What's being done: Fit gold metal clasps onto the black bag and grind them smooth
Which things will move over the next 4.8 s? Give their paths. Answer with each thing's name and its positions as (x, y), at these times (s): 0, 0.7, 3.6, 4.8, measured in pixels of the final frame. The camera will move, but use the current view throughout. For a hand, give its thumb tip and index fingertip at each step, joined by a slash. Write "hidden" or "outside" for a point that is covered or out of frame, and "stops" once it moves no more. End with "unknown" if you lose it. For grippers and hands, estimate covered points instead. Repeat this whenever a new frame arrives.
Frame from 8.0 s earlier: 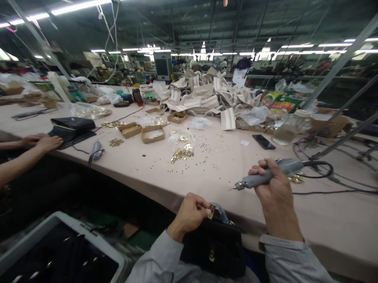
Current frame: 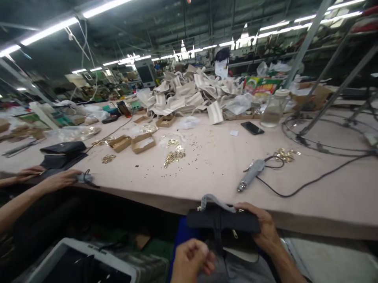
black handbag: (223, 226) (217, 225) (209, 222) (210, 225)
gold metal clasp: hidden hidden (213, 236) (213, 247)
right hand: (244, 218)/(236, 208) (233, 220)/(225, 210) (217, 238)/(217, 240) (213, 248)/(218, 267)

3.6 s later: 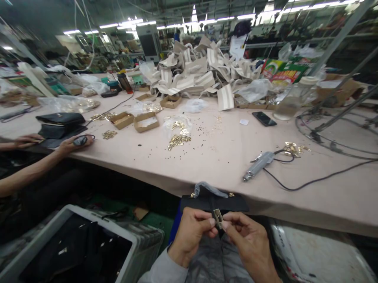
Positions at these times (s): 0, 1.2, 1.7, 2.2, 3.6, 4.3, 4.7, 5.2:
black handbag: (214, 206) (214, 208) (214, 209) (214, 210) (214, 210) (215, 210) (214, 212) (212, 214)
gold metal clasp: (218, 219) (216, 228) (216, 230) (216, 231) (216, 229) (217, 233) (216, 234) (213, 235)
right hand: (223, 222)/(221, 222) (217, 229)/(219, 245) (216, 231)/(219, 246) (217, 233)/(222, 249) (216, 233)/(219, 249) (219, 232)/(218, 236) (220, 234)/(215, 237) (219, 237)/(215, 242)

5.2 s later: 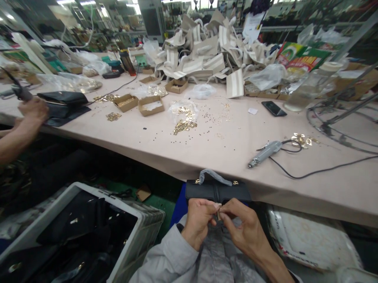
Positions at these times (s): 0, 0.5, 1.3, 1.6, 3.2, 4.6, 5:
gold metal clasp: (219, 211) (217, 211) (219, 207) (221, 206) (216, 184) stops
left hand: (223, 206)/(219, 211) (217, 204)/(215, 210) (215, 202)/(212, 204) (215, 200)/(214, 202) unknown
right hand: (224, 214)/(220, 218) (225, 218)/(216, 211) (228, 210)/(220, 208) (228, 208)/(220, 207) (218, 181)/(219, 189) (218, 175)/(221, 188) (220, 186)/(219, 187)

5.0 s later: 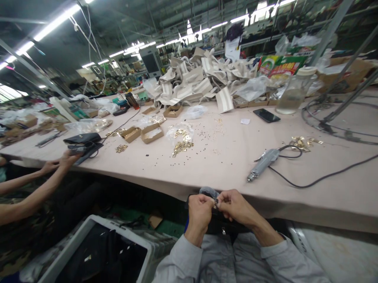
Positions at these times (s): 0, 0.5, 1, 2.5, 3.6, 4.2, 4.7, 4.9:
black handbag: (219, 222) (218, 223) (218, 225) (207, 207) hidden (215, 214) (214, 221) (213, 222)
gold metal clasp: (215, 204) (214, 203) (214, 204) (207, 187) hidden (207, 190) (209, 193) (209, 193)
gold clasp backing plate: hidden hidden hidden hidden (186, 145) (211, 171) (213, 195) (212, 199)
left hand: (213, 203)/(216, 204) (209, 211)/(214, 206) (210, 212)/(212, 202) (208, 193)/(205, 189) unknown
right hand: (219, 207)/(218, 208) (218, 209)/(217, 208) (214, 213)/(216, 207) (204, 182)/(210, 192) (183, 142)/(187, 142) (209, 167)/(212, 169) (211, 187)/(213, 191) (210, 189)/(212, 194)

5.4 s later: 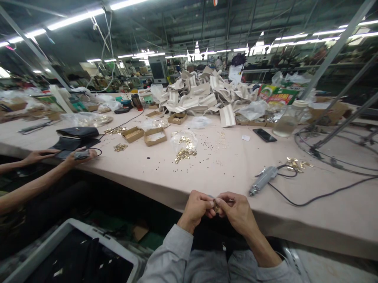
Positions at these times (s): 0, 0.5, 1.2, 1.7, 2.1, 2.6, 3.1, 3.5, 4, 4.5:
black handbag: (220, 233) (218, 230) (224, 227) (230, 224) (231, 222) (230, 220) (227, 219) (227, 221) (230, 222) (235, 223)
gold metal clasp: (216, 204) (216, 204) (218, 209) (219, 206) (220, 205) (220, 206) (220, 205) (221, 203) (222, 206) (223, 201)
gold clasp backing plate: (218, 209) (217, 207) (218, 210) (219, 208) (220, 207) (221, 208) (220, 207) (221, 204) (223, 208) (224, 202)
left hand: (216, 205)/(218, 208) (216, 203)/(216, 208) (218, 202)/(213, 198) (219, 209)/(223, 215) (221, 210)/(224, 214) (221, 211)/(222, 207) (221, 214)/(221, 207) (221, 211)/(221, 207) (225, 211)/(224, 210) (228, 203)/(222, 205)
right hand: (215, 198)/(216, 204) (219, 212)/(214, 201) (217, 201)/(219, 205) (219, 201)/(220, 204) (225, 207)/(218, 203) (225, 208)/(218, 204) (224, 205)/(218, 203) (225, 203)/(219, 201) (227, 206)/(219, 202) (236, 194)/(233, 190)

